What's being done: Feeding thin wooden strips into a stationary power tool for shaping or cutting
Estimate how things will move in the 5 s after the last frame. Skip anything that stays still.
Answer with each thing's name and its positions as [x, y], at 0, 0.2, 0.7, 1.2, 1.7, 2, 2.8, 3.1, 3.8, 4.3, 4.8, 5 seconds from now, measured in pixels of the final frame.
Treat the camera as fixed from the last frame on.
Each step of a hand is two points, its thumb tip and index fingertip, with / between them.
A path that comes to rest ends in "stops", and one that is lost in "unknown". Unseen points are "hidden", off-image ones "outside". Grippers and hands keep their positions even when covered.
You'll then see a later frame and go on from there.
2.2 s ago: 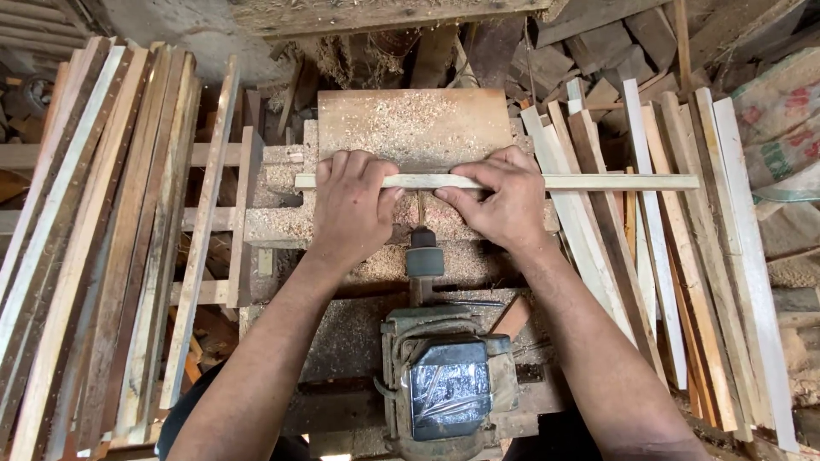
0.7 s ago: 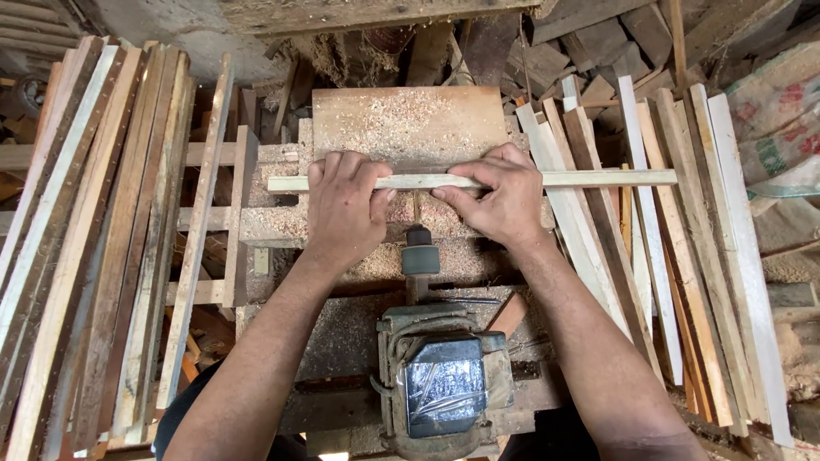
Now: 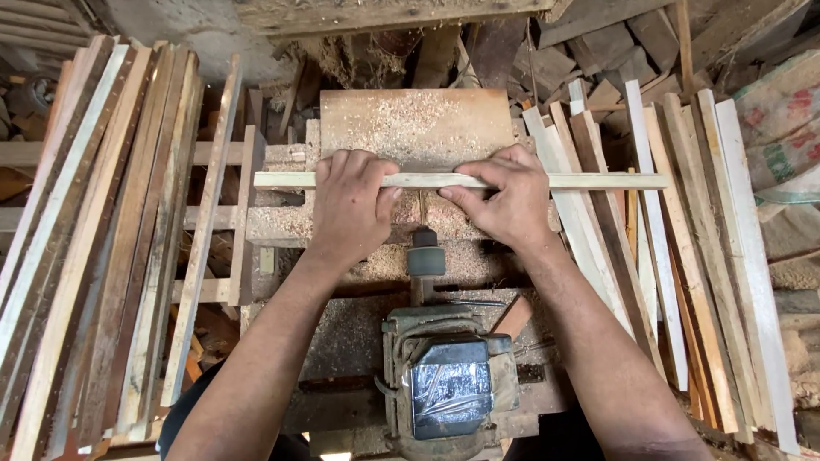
thin pale wooden strip: [461, 181] [459, 181] [460, 186] [440, 180] [439, 181] [438, 185] [417, 180] [417, 183] [400, 179] [395, 182] [396, 186] [383, 178]

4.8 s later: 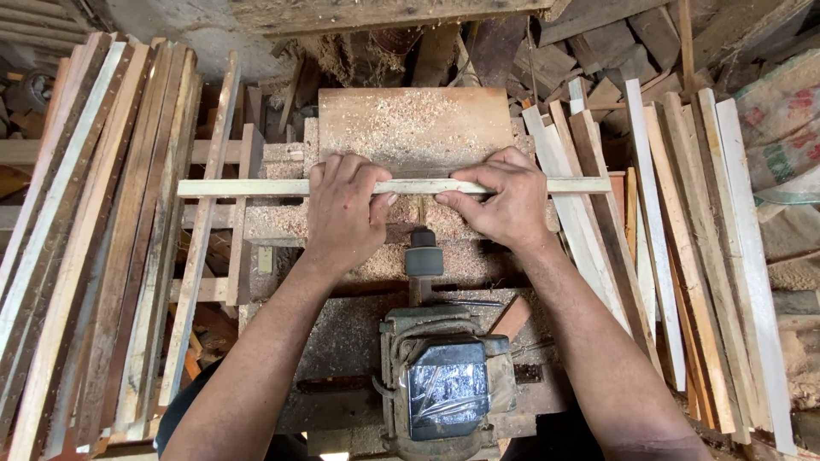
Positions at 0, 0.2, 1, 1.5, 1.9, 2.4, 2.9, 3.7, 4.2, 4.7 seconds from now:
thin pale wooden strip: [395, 187] [382, 178] [372, 183] [373, 185] [354, 183] [350, 186] [347, 187] [328, 186] [319, 183] [306, 186]
right hand: [441, 192]/[456, 178] [445, 188]/[461, 167] [442, 188]/[455, 175] [443, 190]/[456, 175] [442, 188]/[455, 172] [441, 189]/[455, 176] [441, 189]/[457, 171] [437, 188]/[452, 173] [446, 189]/[463, 161] [439, 187]/[455, 173]

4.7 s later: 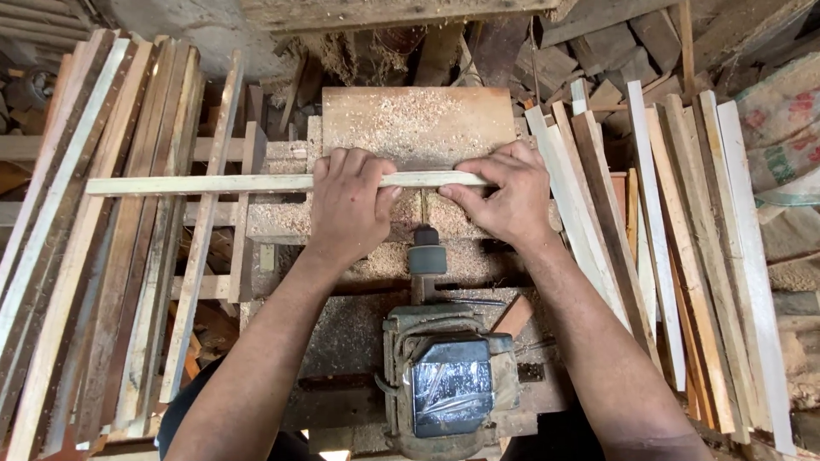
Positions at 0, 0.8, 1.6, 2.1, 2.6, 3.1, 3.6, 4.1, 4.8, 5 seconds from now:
thin pale wooden strip: [310, 183] [296, 182] [292, 186] [275, 181] [270, 187] [259, 185] [252, 183] [252, 187] [231, 182] [231, 180]

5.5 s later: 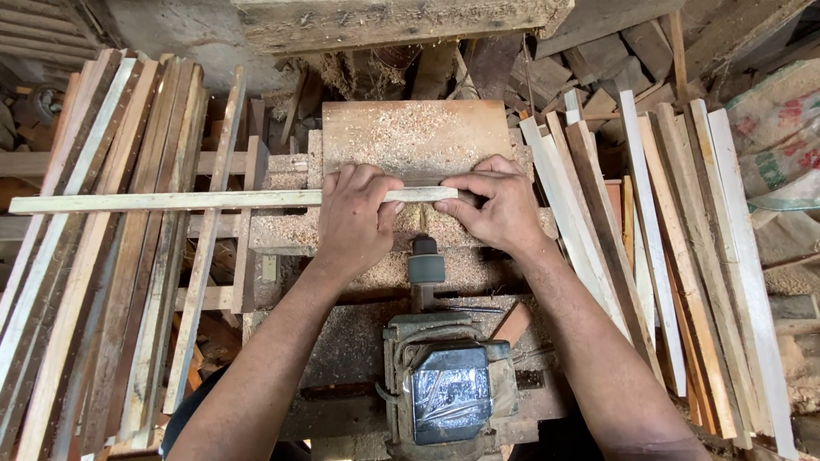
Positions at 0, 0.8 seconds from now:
thin pale wooden strip: [234, 200] [214, 199]

